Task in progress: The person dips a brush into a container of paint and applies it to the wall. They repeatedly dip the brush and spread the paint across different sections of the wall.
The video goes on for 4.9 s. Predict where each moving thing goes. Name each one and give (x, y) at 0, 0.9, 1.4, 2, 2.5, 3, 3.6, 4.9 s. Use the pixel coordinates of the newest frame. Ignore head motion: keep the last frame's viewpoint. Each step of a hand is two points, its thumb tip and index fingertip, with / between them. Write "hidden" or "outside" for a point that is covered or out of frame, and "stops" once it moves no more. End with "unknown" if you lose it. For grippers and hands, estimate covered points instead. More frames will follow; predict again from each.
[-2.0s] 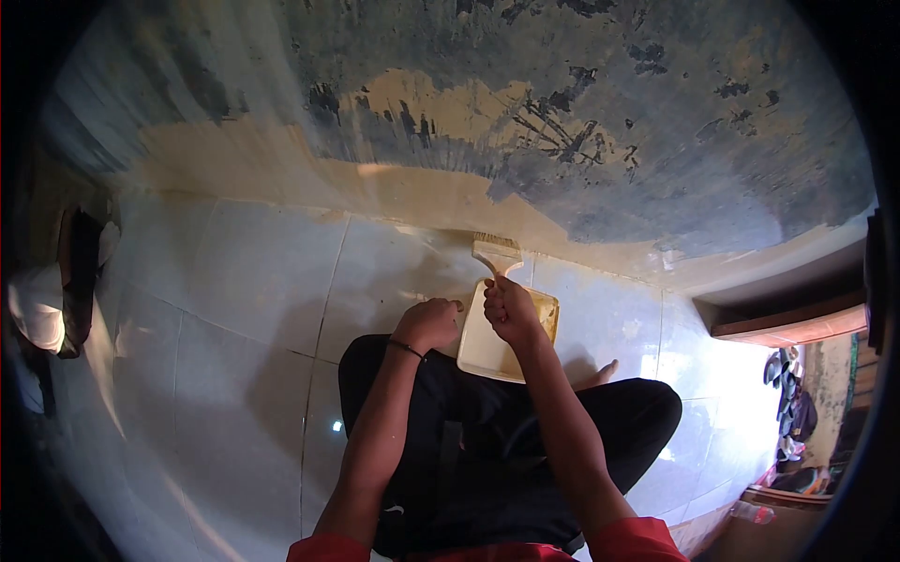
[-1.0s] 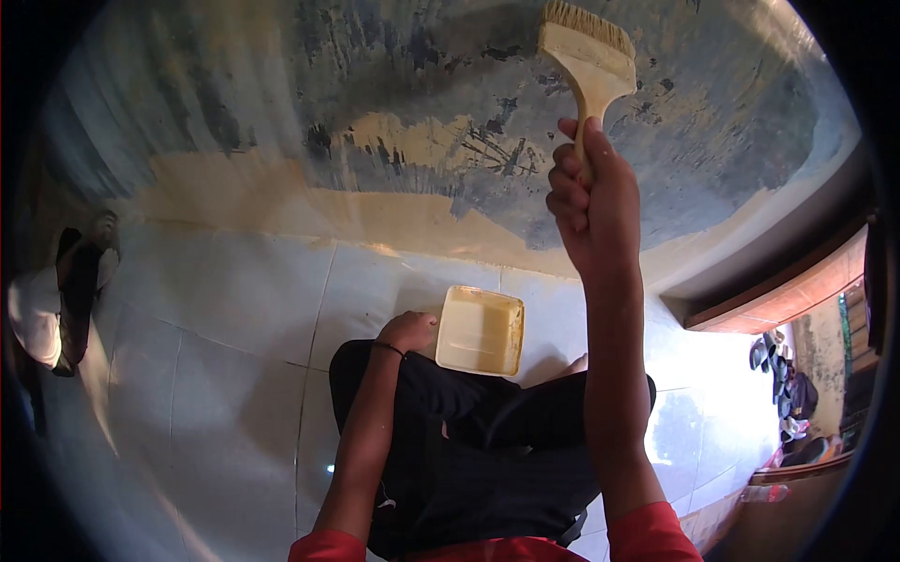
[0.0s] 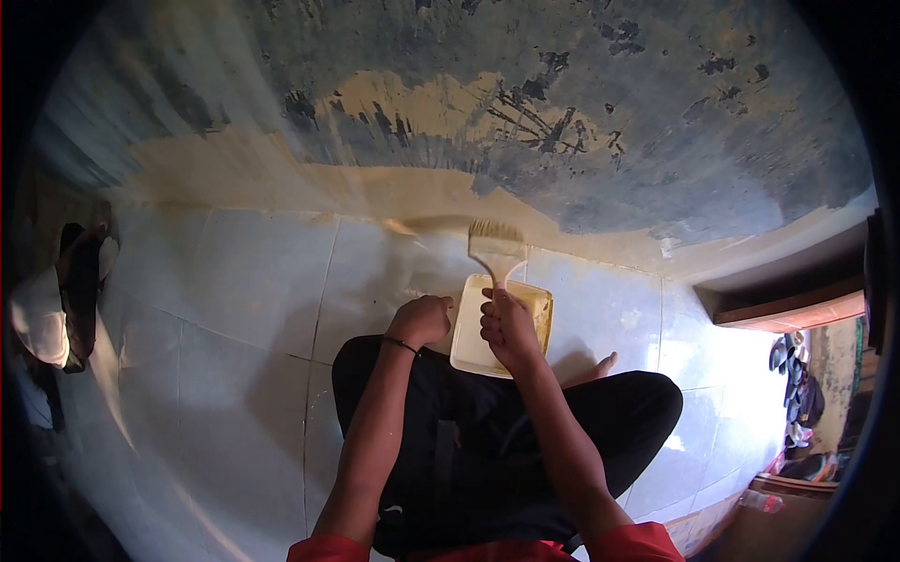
wide paint brush with pale handle: (498, 261) (499, 260) (555, 231) (796, 104) (618, 193) (541, 253) (535, 295) (519, 335)
left hand: (439, 318)/(447, 307) (442, 313)/(450, 306) (442, 314)/(449, 307) (442, 320)/(447, 314) (446, 315)/(450, 310) (445, 307)/(453, 299) (453, 315)/(452, 311) (462, 307)/(462, 303)
right hand: (501, 283)/(489, 289) (500, 267)/(491, 275) (559, 253)/(540, 263) (799, 163)/(751, 141) (615, 238)/(588, 240) (538, 278)/(524, 285) (560, 313)/(555, 319) (533, 337)/(542, 333)

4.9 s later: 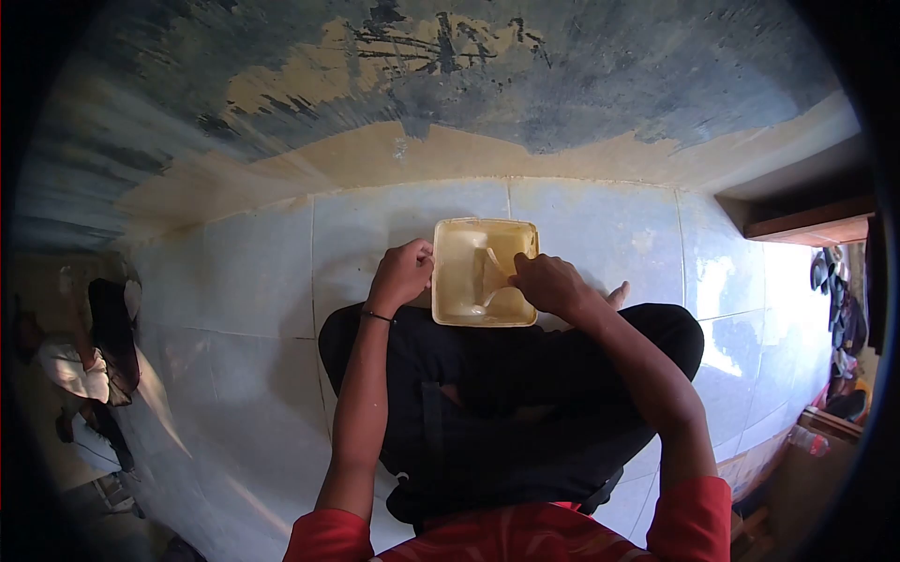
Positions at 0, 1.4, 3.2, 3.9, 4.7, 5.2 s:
wide paint brush with pale handle: (499, 278) (515, 247) (510, 244) (509, 254) (514, 266) (522, 247)
right hand: (514, 279)/(526, 272) (561, 254)/(560, 242) (546, 251)/(557, 244) (542, 262)/(556, 255) (545, 265)/(558, 261) (556, 252)/(568, 252)

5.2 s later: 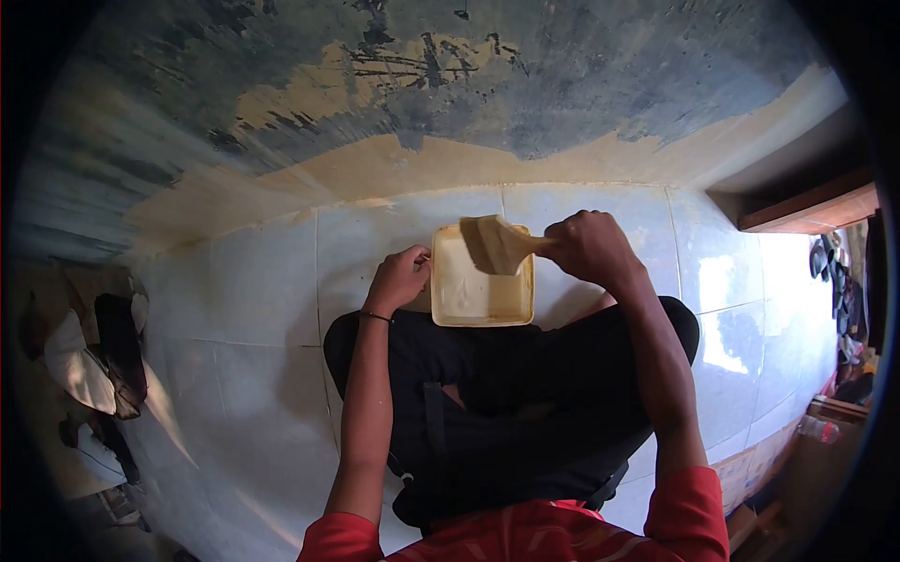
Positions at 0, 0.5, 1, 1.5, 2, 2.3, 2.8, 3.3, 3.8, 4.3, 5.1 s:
wide paint brush with pale handle: (513, 246) (522, 254) (521, 265) (512, 274) (503, 270) (478, 284) (474, 286) (483, 274) (496, 262) (483, 261) (469, 278)
right hand: (545, 249)/(557, 249) (546, 254)/(561, 252) (548, 258)/(562, 256) (546, 266)/(556, 261) (525, 270)/(543, 266) (503, 285)/(519, 279) (498, 287)/(509, 284) (505, 278)/(522, 270) (538, 257)/(539, 248) (522, 265)/(513, 258) (505, 283)/(497, 276)

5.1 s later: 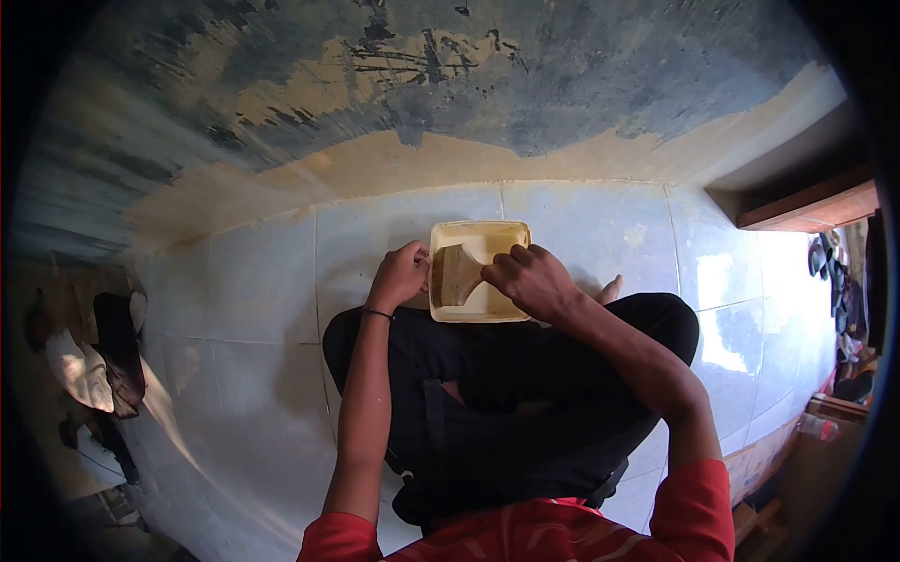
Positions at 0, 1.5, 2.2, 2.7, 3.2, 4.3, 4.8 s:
wide paint brush with pale handle: (468, 274) (493, 255) (485, 272) (475, 283) (469, 285) (507, 193) (539, 194)
right hand: (505, 279)/(497, 272) (531, 258)/(522, 244) (514, 275)/(514, 270) (502, 281)/(499, 279) (495, 285)/(489, 282) (534, 219)/(526, 239) (551, 208)/(543, 218)

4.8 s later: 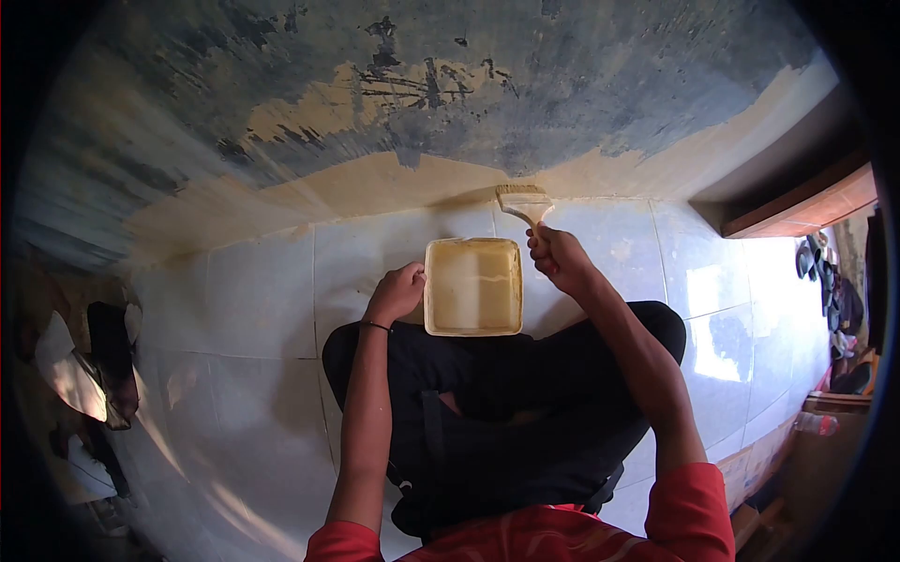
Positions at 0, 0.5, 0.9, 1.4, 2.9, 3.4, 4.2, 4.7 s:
wide paint brush with pale handle: (529, 211) (570, 160) (588, 133) (540, 186) (550, 167) (541, 190) (527, 214) (579, 162)
right hand: (540, 224)/(533, 234) (591, 195)/(570, 198) (609, 176)/(582, 171) (547, 216)/(532, 224) (571, 202)/(552, 199) (561, 218)/(551, 222) (535, 231)/(532, 233) (600, 199)/(579, 192)

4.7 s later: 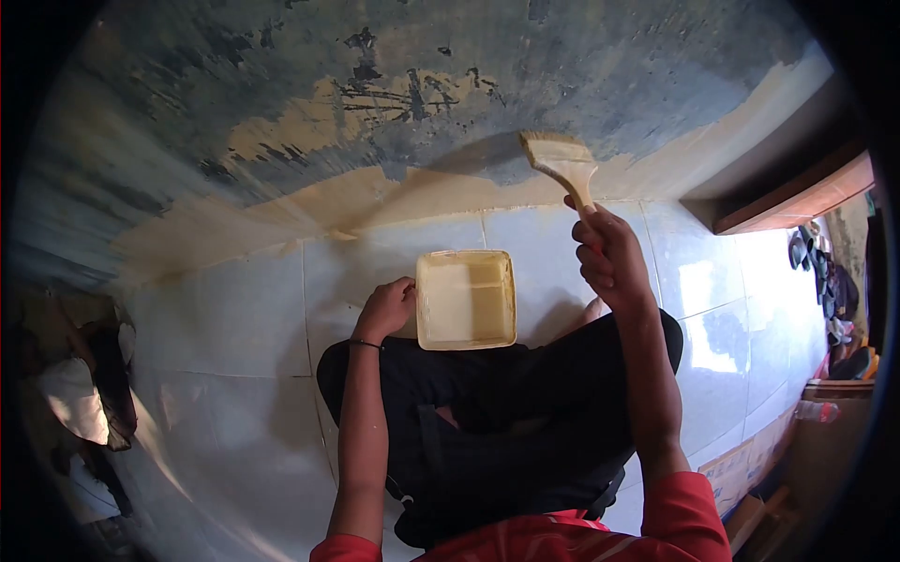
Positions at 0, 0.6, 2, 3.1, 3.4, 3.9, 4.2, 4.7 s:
wide paint brush with pale handle: (570, 171) (547, 234) (593, 174) (528, 226) (553, 199) (615, 79) outside (702, 8)
left hand: (414, 292)/(412, 289) (416, 290)/(413, 290) (415, 292)/(413, 288) (416, 291)/(415, 289) (415, 290)/(414, 289) (418, 286)/(413, 291) (418, 288)/(412, 292) (413, 308)/(408, 311)
right hand: (592, 209)/(570, 203) (552, 254)/(549, 259) (599, 215)/(585, 207) (525, 243)/(529, 250) (552, 221)/(546, 223) (626, 128)/(604, 119) (668, 40)/(640, 34) (727, 45)/(727, 56)

